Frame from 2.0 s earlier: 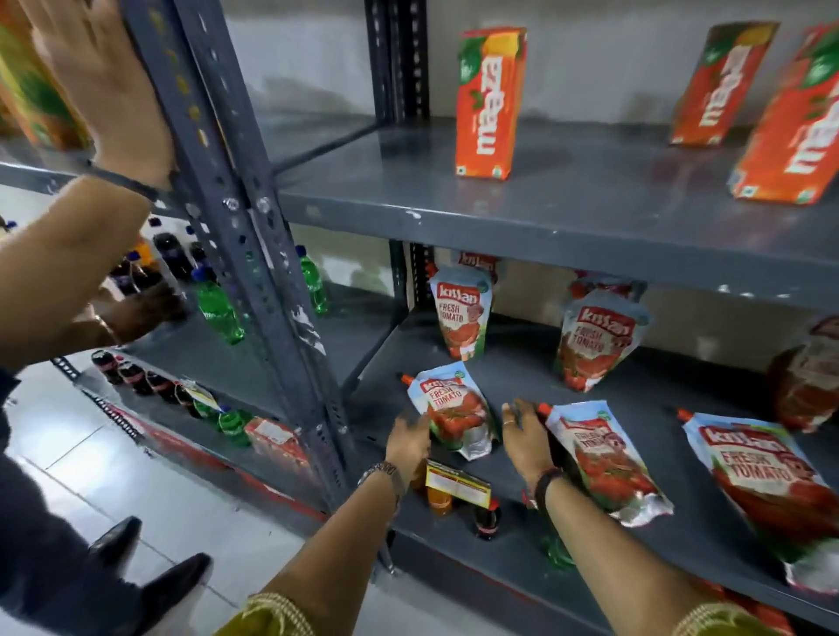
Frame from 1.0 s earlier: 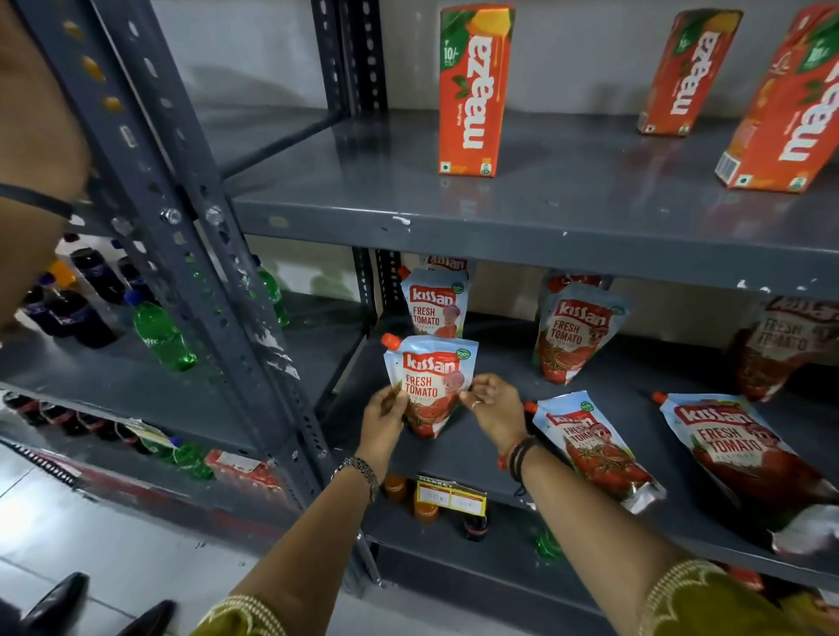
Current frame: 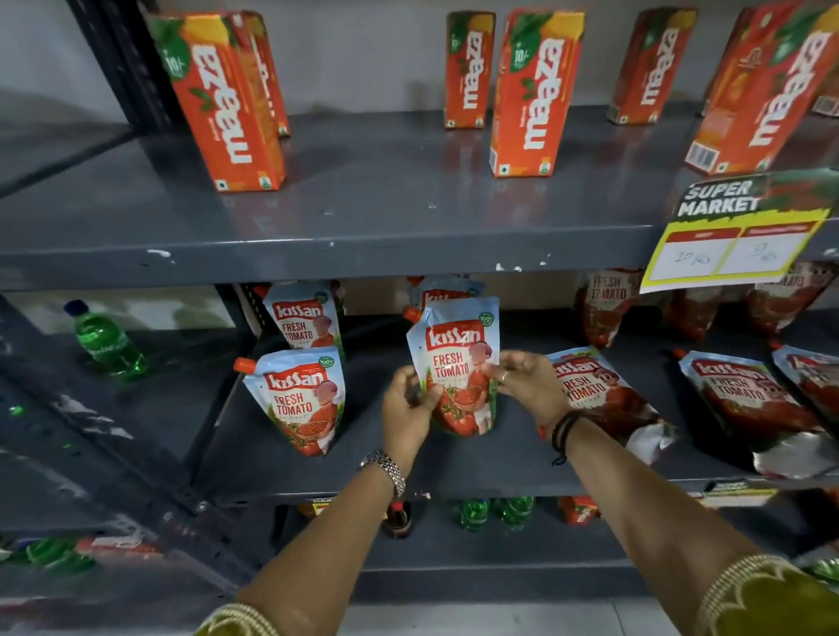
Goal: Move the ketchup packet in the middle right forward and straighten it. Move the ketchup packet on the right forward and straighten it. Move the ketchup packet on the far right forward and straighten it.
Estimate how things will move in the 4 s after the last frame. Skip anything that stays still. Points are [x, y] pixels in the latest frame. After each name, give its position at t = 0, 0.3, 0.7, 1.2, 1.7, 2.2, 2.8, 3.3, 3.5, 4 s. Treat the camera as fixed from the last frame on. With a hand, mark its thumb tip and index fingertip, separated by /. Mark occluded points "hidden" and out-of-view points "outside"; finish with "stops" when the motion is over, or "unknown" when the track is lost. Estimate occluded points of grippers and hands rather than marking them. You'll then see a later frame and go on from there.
small Kissan ketchup pouch: [458, 365] [447, 385] [451, 392] stops
large Kissan ketchup pouch: [606, 400] [606, 400] [600, 405] [645, 373] [676, 370] stops
large Kissan ketchup pouch: [747, 409] [747, 409] [747, 409] [747, 409] [747, 409] [751, 411] [774, 363] [784, 359] stops
large Kissan ketchup pouch: [815, 383] [815, 383] [815, 383] [815, 383] [815, 383] [815, 383] [815, 383] [820, 405] outside outside
left hand: [442, 389]/[428, 374] [432, 405]/[418, 394] [533, 439]/[532, 434] [617, 390]/[606, 369] [625, 419]/[602, 412] [736, 409]/[717, 408] [731, 394]/[706, 373] outside/[827, 417] outside/[834, 406] outside/[833, 358]
right hand: [482, 370]/[482, 366] [480, 387]/[477, 380] [625, 382]/[622, 384] [666, 383]/[665, 367] [714, 368]/[704, 349] [779, 396]/[768, 392] [810, 366]/[804, 345] outside outside outside

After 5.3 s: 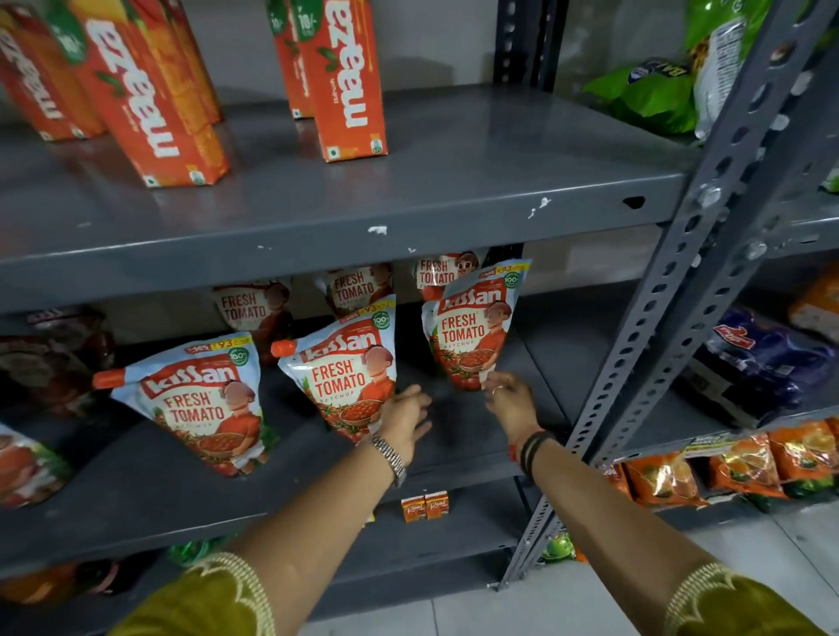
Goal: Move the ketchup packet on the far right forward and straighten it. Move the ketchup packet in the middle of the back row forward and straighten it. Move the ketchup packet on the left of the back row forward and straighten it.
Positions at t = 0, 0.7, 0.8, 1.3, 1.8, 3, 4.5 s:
small Kissan ketchup pouch: [24, 468] [24, 468] [24, 468] [24, 468] [24, 468] outside outside
large Kissan ketchup pouch: [197, 403] [197, 403] [197, 403] [197, 403] [218, 387] [274, 355] [274, 355]
large Kissan ketchup pouch: [345, 372] [363, 350] [367, 343] [367, 342] [367, 342] [367, 342] hidden
left hand: [430, 401]/[425, 387] [369, 397]/[360, 370] [374, 386]/[364, 360] [288, 456]/[300, 442] [211, 423]/[224, 408] outside outside
right hand: [491, 392]/[481, 381] [394, 370]/[385, 365] [395, 366]/[389, 355] [346, 418]/[352, 399] [244, 442]/[253, 403] outside/[12, 445] outside

